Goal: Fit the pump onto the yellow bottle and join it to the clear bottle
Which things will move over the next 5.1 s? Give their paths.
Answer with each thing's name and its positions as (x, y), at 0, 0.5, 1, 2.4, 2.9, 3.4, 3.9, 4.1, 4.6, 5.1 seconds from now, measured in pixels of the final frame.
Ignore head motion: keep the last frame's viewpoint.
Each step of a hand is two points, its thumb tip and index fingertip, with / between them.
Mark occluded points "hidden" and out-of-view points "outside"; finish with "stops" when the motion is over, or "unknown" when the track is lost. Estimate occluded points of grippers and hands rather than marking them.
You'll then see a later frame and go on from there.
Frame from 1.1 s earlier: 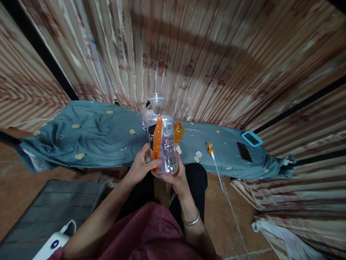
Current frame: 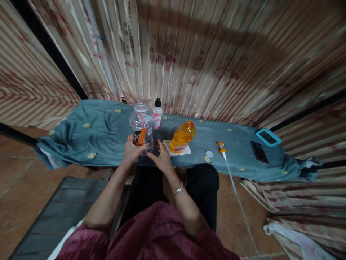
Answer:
orange pump with white tube: (223, 153) (223, 153) (223, 153) (292, 192) (270, 118) (205, 107) (191, 118) (191, 121) stops
left hand: (148, 143)/(138, 138) (150, 142)/(139, 135) (148, 145)/(135, 136) (181, 144)/(171, 128) (186, 136)/(179, 122) (187, 135)/(183, 124) stops
right hand: (142, 154)/(153, 139) (167, 167)/(173, 156) (199, 154)/(206, 151) (299, 183)/(293, 185) (254, 114)/(253, 118) (191, 112)/(195, 112) (182, 127)/(183, 123) (184, 131)/(186, 124) (179, 125)/(184, 121) (181, 127)/(185, 125)

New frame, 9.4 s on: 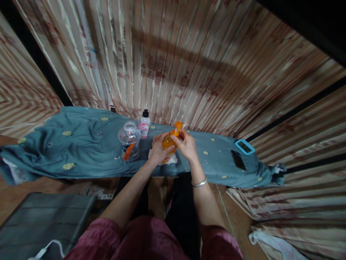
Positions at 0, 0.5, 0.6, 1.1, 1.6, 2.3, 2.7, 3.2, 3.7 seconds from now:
right hand: (168, 133)/(173, 134) (168, 135)/(171, 133) (166, 133)/(173, 133) (167, 133)/(173, 133) (166, 133)/(172, 133) (164, 133)/(173, 133) (167, 134)/(171, 133) (167, 134)/(172, 131) (170, 150)/(174, 147)

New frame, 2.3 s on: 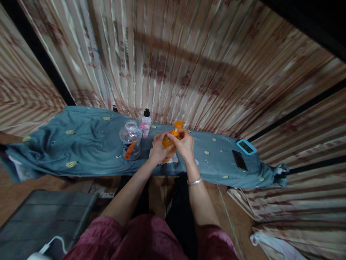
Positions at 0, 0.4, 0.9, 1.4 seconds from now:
right hand: (165, 132)/(174, 132) (168, 133)/(172, 132) (169, 133)/(173, 131) (171, 150)/(175, 146)

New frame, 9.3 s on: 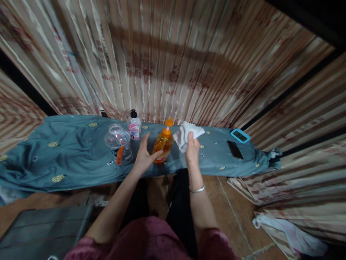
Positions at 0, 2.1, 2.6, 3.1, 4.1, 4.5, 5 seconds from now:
yellow soap bottle: (163, 147) hidden (160, 144) (167, 140) (181, 125) (178, 127) (178, 127)
orange pump with white tube: (167, 132) hidden (166, 129) (173, 125) (186, 114) stops
white cloth: (187, 134) (161, 162) (163, 163) (174, 154) (186, 137) (173, 153) (153, 159)
right hand: (189, 131)/(180, 132) (156, 158)/(159, 152) (154, 155)/(157, 150) (165, 150)/(166, 145) (179, 134)/(180, 131) (168, 149)/(169, 146) (158, 149)/(160, 147)

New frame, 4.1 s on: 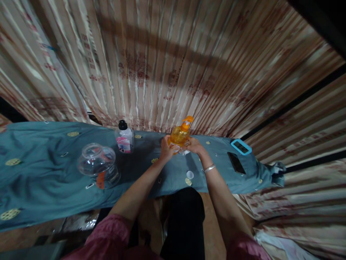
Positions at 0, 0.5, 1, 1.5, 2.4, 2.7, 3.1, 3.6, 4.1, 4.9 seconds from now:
white cloth: (184, 150) (170, 172) (146, 177) (151, 170) (152, 173) (155, 168) (155, 163) (154, 170) (156, 173) (153, 175)
small pink-label bottle with black cap: (125, 138) (125, 138) (125, 138) (125, 138) (125, 138) (125, 138) (125, 138) (125, 138) (125, 138) (134, 139)
left hand: (176, 146)/(171, 137) (162, 161)/(160, 162) (138, 172)/(137, 177) (140, 175)/(134, 175) (143, 175)/(137, 168) (149, 165)/(148, 160) (147, 151)/(151, 149) (149, 179)/(148, 174) (121, 194)/(121, 185) (131, 200)/(133, 189)
right hand: (176, 145)/(178, 141) (164, 163)/(165, 158) (153, 162)/(155, 158) (159, 155)/(161, 151) (146, 159)/(148, 154) (154, 151)/(157, 146) (159, 144)/(162, 139) (161, 163)/(164, 158) (163, 160)/(166, 155) (134, 135)/(140, 131)

